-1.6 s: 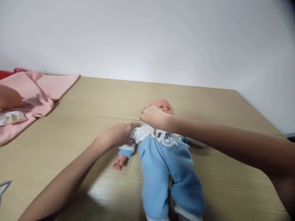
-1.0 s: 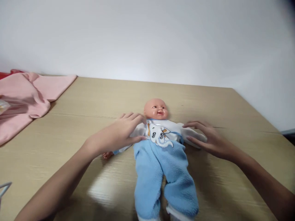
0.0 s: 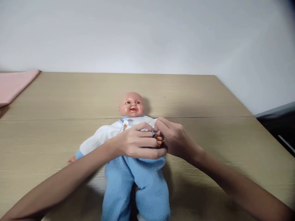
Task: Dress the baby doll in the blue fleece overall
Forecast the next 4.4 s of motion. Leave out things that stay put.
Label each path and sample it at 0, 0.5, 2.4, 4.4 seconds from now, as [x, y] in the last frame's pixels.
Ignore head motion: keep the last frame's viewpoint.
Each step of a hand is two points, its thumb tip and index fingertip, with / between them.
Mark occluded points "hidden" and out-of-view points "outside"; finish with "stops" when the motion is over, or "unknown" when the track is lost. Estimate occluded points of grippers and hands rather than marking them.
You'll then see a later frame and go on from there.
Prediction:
baby doll in blue fleece overall: [135, 153] [131, 159] [133, 155] [133, 149]
left hand: [160, 149]/[162, 158] [171, 133]/[159, 134] [147, 123]/[151, 121] [110, 142]/[109, 144]
right hand: [160, 131]/[161, 136] [158, 159]/[149, 142] [151, 124]/[151, 118] [158, 137]/[159, 139]

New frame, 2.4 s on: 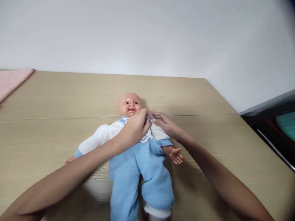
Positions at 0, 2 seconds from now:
left hand: [147, 119]/[151, 118] [114, 137]/[111, 140]
right hand: [151, 121]/[151, 116] [158, 133]/[158, 135]

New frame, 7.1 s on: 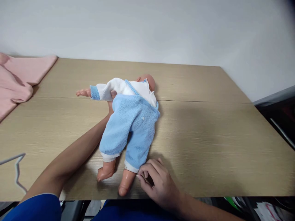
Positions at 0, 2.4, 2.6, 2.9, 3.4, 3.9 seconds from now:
baby doll in blue fleece overall: hidden [174, 121] [172, 121] [165, 125] [160, 125] [159, 128]

